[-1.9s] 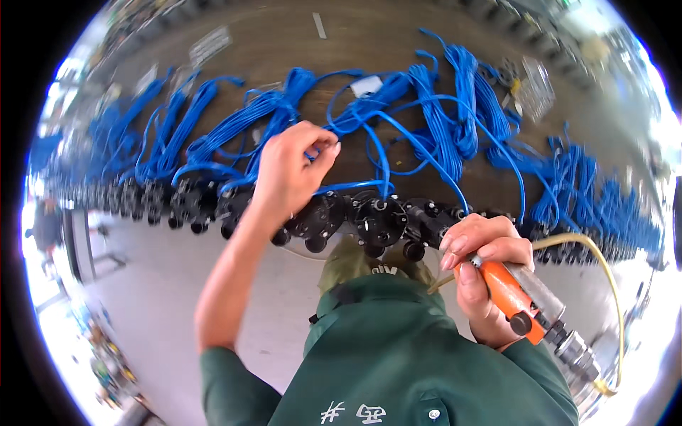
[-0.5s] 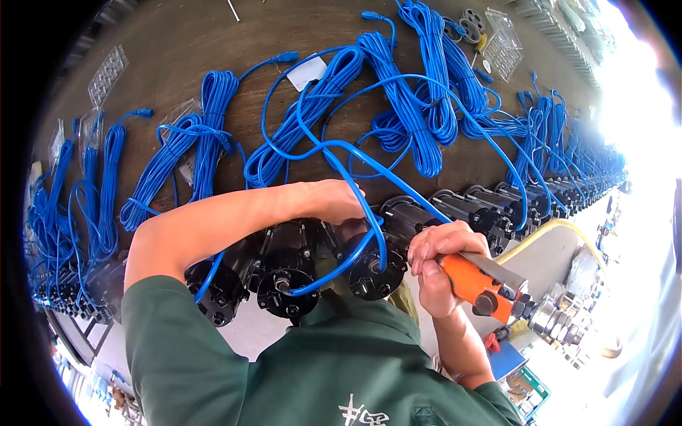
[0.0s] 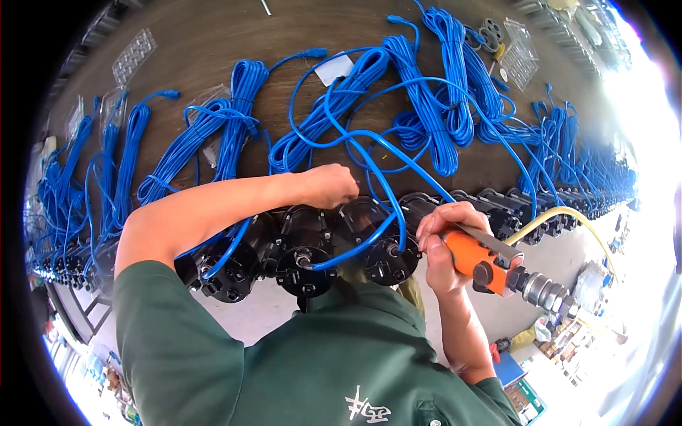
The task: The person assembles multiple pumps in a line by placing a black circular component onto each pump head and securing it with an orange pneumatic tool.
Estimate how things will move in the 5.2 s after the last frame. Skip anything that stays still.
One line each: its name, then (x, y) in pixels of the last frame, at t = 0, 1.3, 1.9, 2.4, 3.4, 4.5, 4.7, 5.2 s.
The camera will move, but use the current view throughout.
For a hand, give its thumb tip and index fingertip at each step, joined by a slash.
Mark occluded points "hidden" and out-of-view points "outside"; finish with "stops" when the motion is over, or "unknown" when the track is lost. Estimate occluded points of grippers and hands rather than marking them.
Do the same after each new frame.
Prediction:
orange pneumatic screwdriver: (482, 262) (490, 257) (508, 355) (426, 314) (488, 329) (536, 267) (538, 258) (506, 268)
left hand: (344, 205)/(350, 202) (378, 208)/(380, 207) (341, 217)/(339, 213) (346, 217)/(343, 214) (370, 277)/(380, 270) (394, 221)/(404, 217) (390, 223)/(400, 219) (390, 224)/(400, 222)
right hand: (428, 239)/(443, 213) (442, 234)/(463, 215) (457, 330)/(485, 304) (370, 279)/(375, 268) (413, 314)/(426, 302) (475, 247)/(479, 250) (474, 239)/(478, 239) (469, 261)/(469, 248)

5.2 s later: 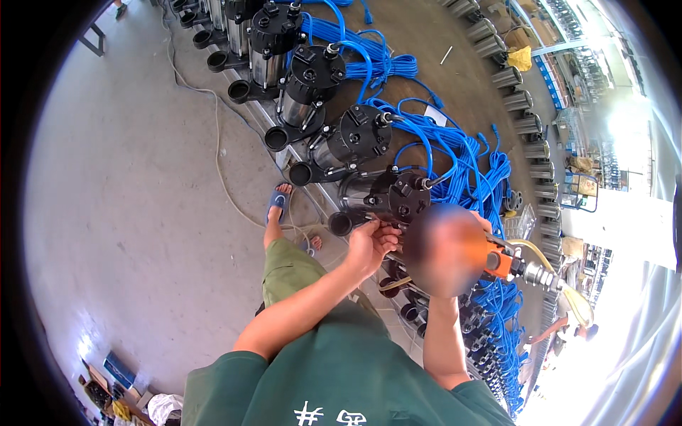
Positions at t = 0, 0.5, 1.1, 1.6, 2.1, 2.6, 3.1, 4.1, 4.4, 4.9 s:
orange pneumatic screwdriver: (494, 259) (449, 212) (509, 206) (482, 189) (473, 165) (515, 248) (469, 241) (467, 261) (482, 278) (517, 321)
left hand: (376, 221)/(386, 225) (381, 216)/(356, 171) (370, 217)/(353, 182) (370, 218)/(362, 164) (377, 226)/(371, 174) (378, 223)/(371, 171) (374, 216)/(364, 170) (368, 235)/(374, 229) (365, 228)/(369, 220) (451, 197)/(448, 194)
right hand: (471, 237)/(476, 228) (402, 196)/(416, 178) (481, 187)/(494, 179) (464, 174)/(477, 162) (432, 147)/(445, 136) (473, 216)/(490, 198) (437, 226)/(450, 205) (435, 250)/(447, 239) (454, 264)/(470, 248) (504, 296)/(520, 287)

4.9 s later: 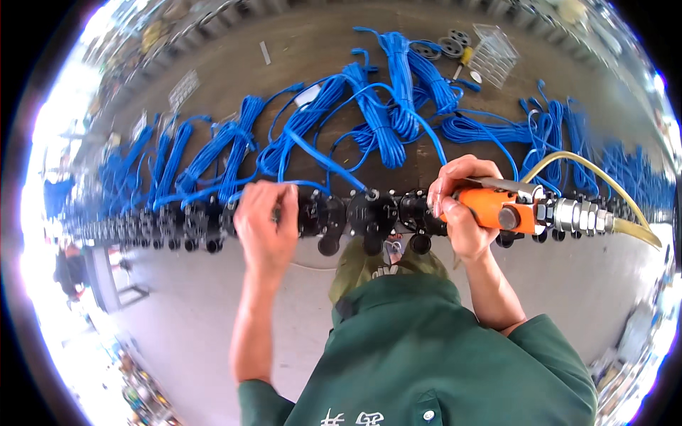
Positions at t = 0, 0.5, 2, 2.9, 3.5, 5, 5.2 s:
orange pneumatic screwdriver: (499, 209) (487, 222) (435, 200) (367, 211) (497, 262) (453, 183) (442, 187)
left hand: (300, 191)/(298, 190) (381, 198)/(384, 200) (356, 200)/(361, 197) (360, 206)/(360, 202) (286, 151)/(286, 146) (395, 230)/(373, 229) (393, 222)/(342, 216)
right hand: (442, 202)/(451, 172) (442, 206)/(460, 187) (395, 180)/(412, 167) (340, 194)/(336, 177) (418, 229)/(435, 201) (424, 182)/(424, 178) (410, 201)/(404, 198)

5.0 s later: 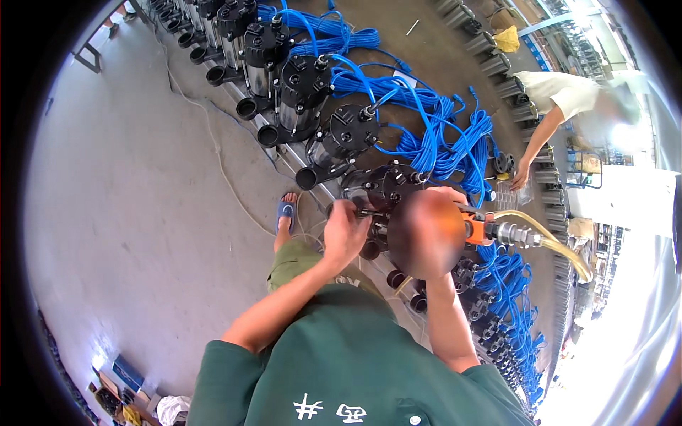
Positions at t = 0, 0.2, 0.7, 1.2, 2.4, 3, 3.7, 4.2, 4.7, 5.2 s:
orange pneumatic screwdriver: (467, 226) (464, 222) (479, 211) (496, 200) (507, 214) (458, 161) (577, 327) (500, 266) (487, 259) (491, 277)
left hand: (369, 221)/(353, 204) (376, 214)/(353, 171) (376, 215)/(361, 172) (372, 217)/(361, 163) (372, 220)/(375, 164) (369, 231)/(376, 180) (372, 210)/(365, 169) (373, 237)/(375, 223) stops
right hand: (448, 208)/(453, 206) (431, 210)/(432, 204) (384, 167)/(393, 152) (466, 181)/(478, 173) (455, 186)/(474, 163) (427, 147)/(437, 131) (555, 294)/(581, 276) (475, 242)/(486, 226) (453, 244)/(462, 225) (466, 256)/(474, 236)

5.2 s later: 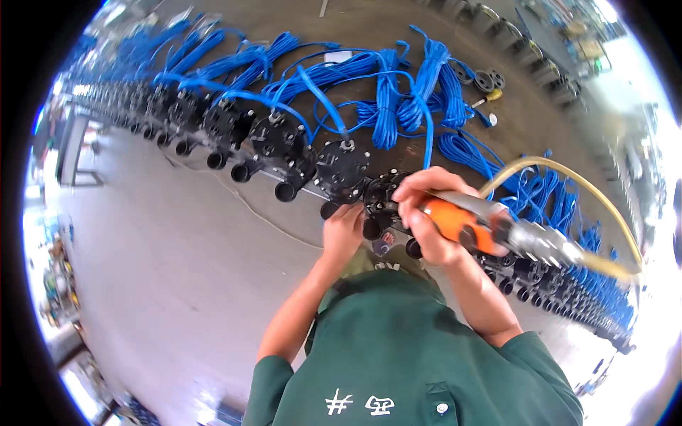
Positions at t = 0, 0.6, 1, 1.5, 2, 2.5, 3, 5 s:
orange pneumatic screwdriver: (460, 224) (504, 267) (543, 226) (489, 204) (525, 200) (445, 178) (461, 170) (469, 209)
left hand: (362, 213)/(362, 206) (404, 183)/(406, 185) (395, 193)/(398, 197) (397, 197)/(401, 199) (373, 178)/(376, 180) (378, 187)/(377, 183) (383, 125)/(385, 123) (402, 212)/(369, 186)
right hand: (416, 209)/(411, 183) (460, 235)/(478, 227) (493, 200)/(515, 196) (457, 180)/(472, 175) (472, 191)/(500, 177) (413, 159)/(423, 146) (421, 157)/(425, 140) (411, 217)/(410, 193)

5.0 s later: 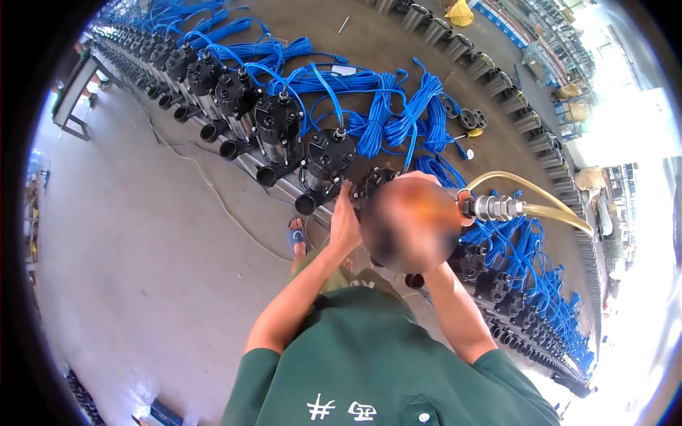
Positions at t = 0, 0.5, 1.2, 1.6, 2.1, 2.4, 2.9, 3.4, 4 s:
orange pneumatic screwdriver: (442, 209) (417, 177) (452, 177) (442, 222) (439, 152) (429, 152) (560, 294) (479, 235) (518, 268)
left hand: (375, 217)/(349, 186) (372, 219)/(352, 186) (373, 223)/(348, 187) (375, 225)/(356, 181) (375, 229)/(367, 179) (373, 232)/(369, 185) (379, 243)/(377, 231) (377, 236)/(376, 231) (389, 240)/(388, 238)
right hand: (388, 208)/(390, 188) (381, 173)/(387, 151) (427, 169)/(433, 155) (407, 214)/(412, 196) (411, 145)/(418, 131) (401, 143)/(409, 131) (527, 268)/(547, 248) (444, 233)/(451, 216) (477, 251)/(487, 236)

